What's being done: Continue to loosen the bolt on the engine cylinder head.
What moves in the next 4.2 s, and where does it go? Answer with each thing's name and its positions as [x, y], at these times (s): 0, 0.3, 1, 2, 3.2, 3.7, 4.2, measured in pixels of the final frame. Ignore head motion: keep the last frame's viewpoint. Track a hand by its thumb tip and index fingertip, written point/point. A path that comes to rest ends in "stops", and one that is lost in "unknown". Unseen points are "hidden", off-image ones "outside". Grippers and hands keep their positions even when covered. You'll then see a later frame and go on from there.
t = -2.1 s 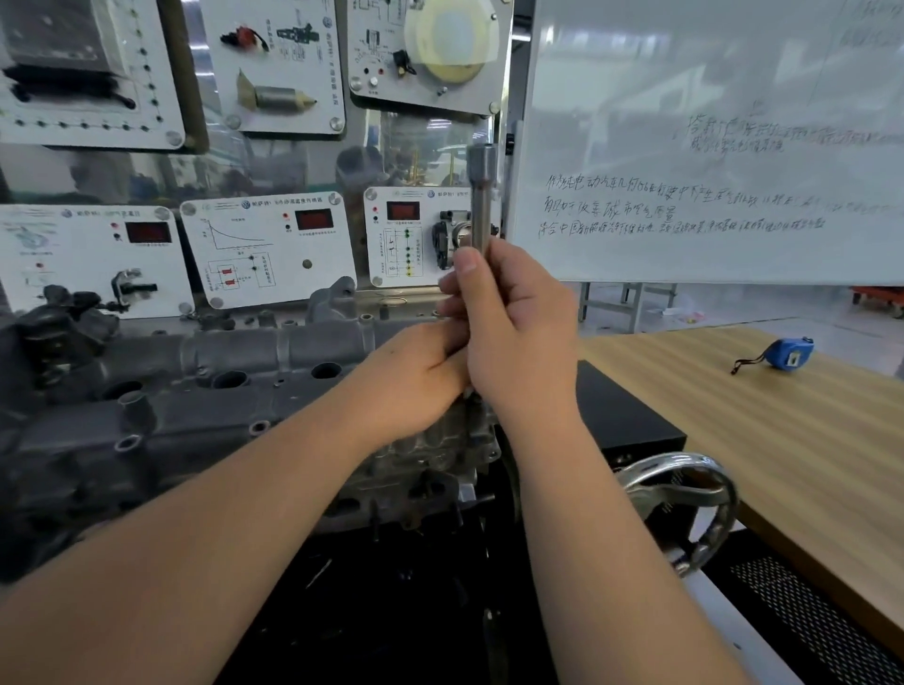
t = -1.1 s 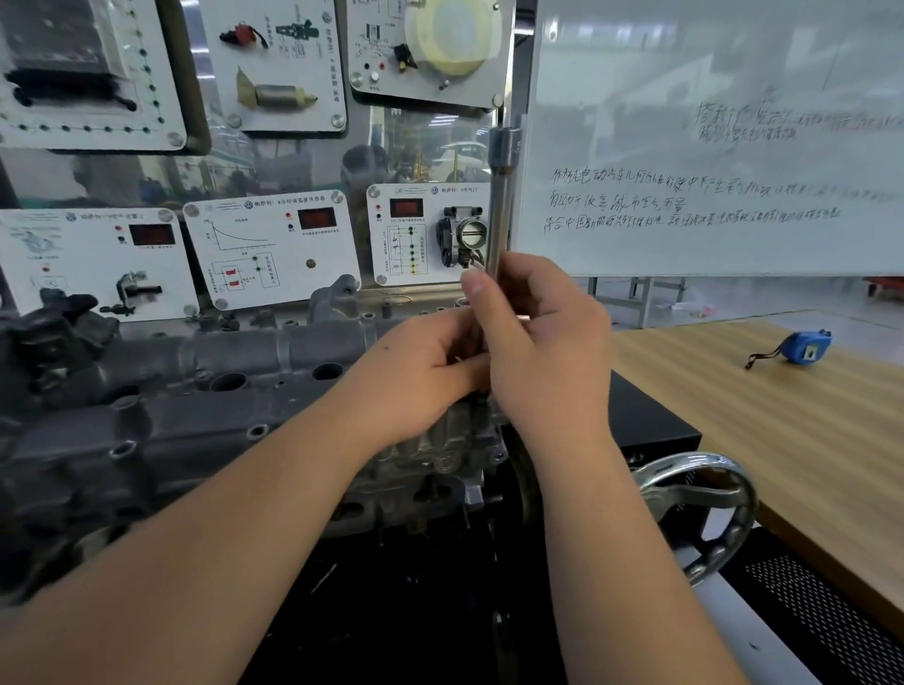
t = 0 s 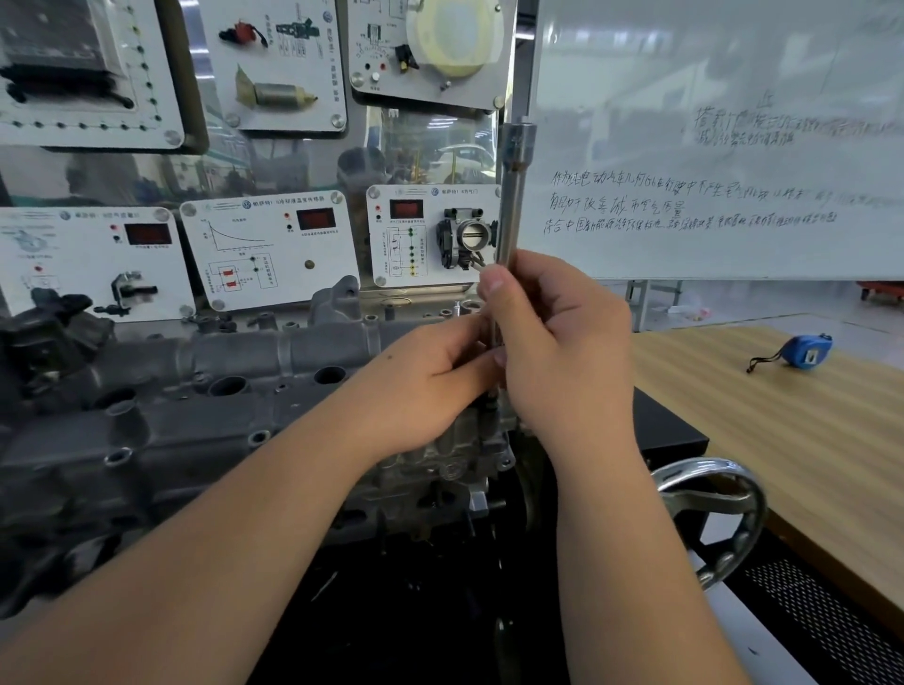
left hand: [518, 347]/[519, 351] [514, 356]/[530, 351] [506, 346]/[510, 348] [502, 345]/[520, 353] [497, 353]/[509, 352] [497, 359]/[515, 370] [502, 352]/[520, 348]
right hand: [493, 267]/[480, 285] [476, 276]/[498, 238] [497, 280]/[475, 286] [489, 279]/[470, 312] [492, 277]/[500, 226] [491, 276]/[509, 215] [492, 275]/[495, 230]

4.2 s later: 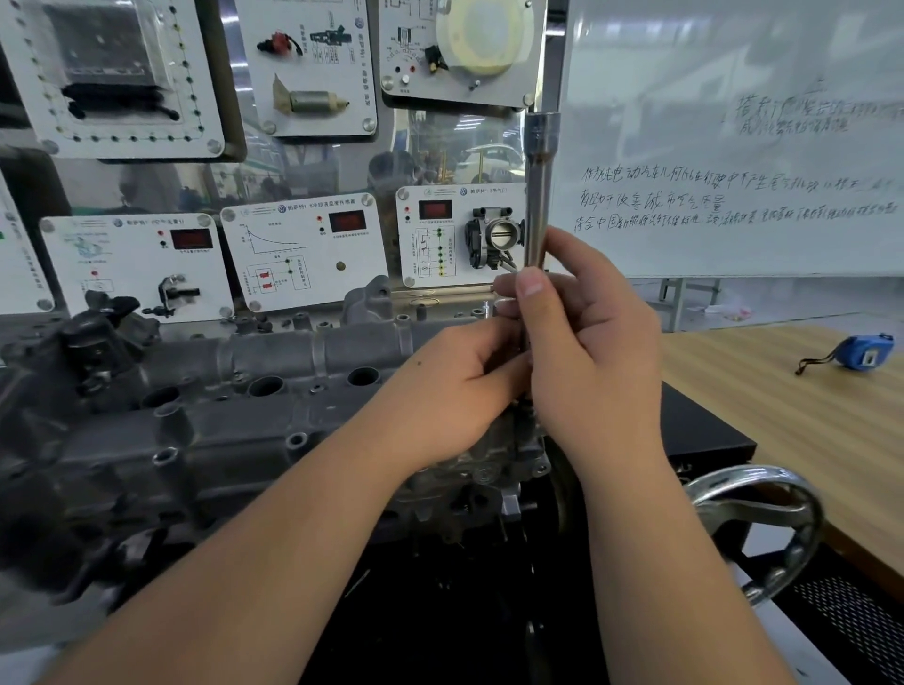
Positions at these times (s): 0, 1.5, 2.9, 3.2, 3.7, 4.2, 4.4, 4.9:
steel socket extension bar: [534, 256] [535, 257] [539, 255] [546, 258] [537, 258] [539, 258] [540, 254] [553, 253]
left hand: [538, 350]/[556, 346] [537, 361]/[549, 346] [534, 351]/[547, 369] [535, 361]/[550, 346] [534, 361]/[542, 347] [537, 361]/[542, 350] [532, 350]/[546, 362] [537, 354]/[547, 367]
right hand: [529, 271]/[532, 225] [520, 275]/[523, 237] [541, 272]/[511, 275] [528, 273]/[522, 259] [529, 273]/[522, 243] [524, 270]/[529, 245] [539, 270]/[511, 274] [549, 263]/[523, 262]

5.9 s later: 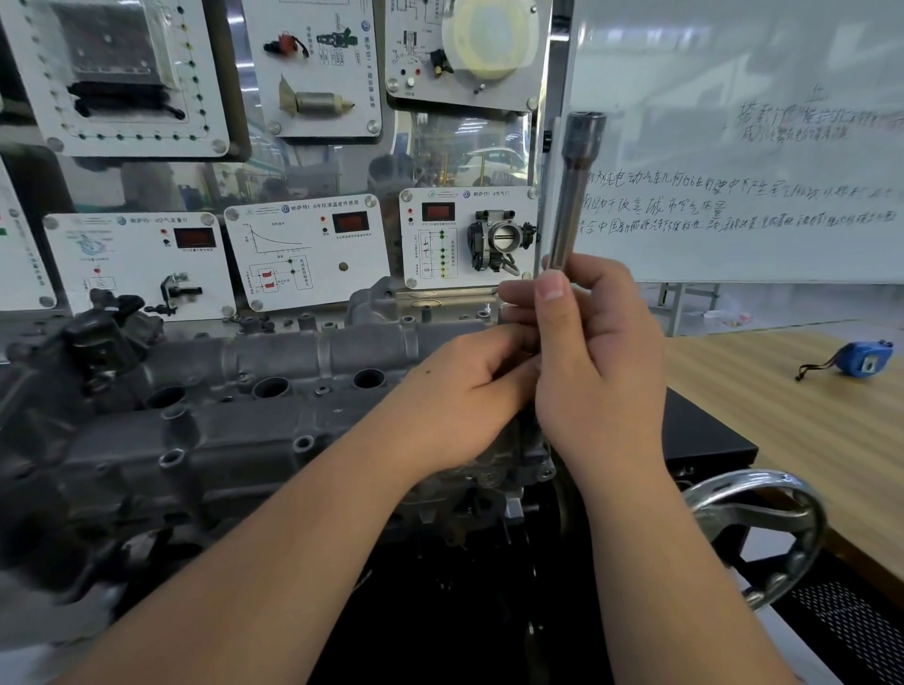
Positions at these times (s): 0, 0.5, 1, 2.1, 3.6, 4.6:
left hand: [546, 354]/[563, 370] [548, 355]/[564, 363] [543, 356]/[561, 359] [540, 350]/[554, 354] [541, 352]/[559, 351] [543, 363]/[564, 374]
right hand: [551, 270]/[540, 263] [550, 273]/[535, 262] [550, 268]/[521, 274] [548, 277]/[525, 269] [543, 276]/[509, 279] [544, 270]/[501, 276]

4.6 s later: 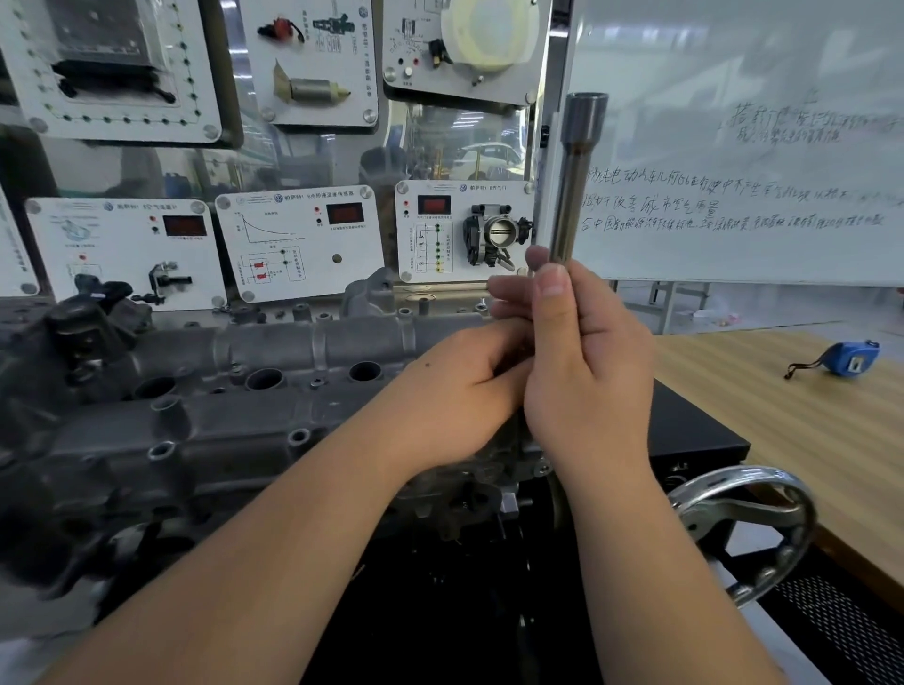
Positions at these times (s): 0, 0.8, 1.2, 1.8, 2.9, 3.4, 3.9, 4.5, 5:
left hand: [543, 356]/[564, 367] [548, 355]/[553, 354] [550, 355]/[558, 342] [546, 347]/[559, 346] [547, 343]/[551, 354] [547, 349]/[550, 351] [550, 352]/[556, 346] stops
right hand: [548, 261]/[505, 266] [550, 267]/[552, 254] [548, 267]/[558, 260] [553, 267]/[538, 267] [563, 262]/[524, 252] [561, 258]/[523, 250] [569, 254]/[534, 248] [549, 261]/[533, 263] [559, 260]/[529, 262]

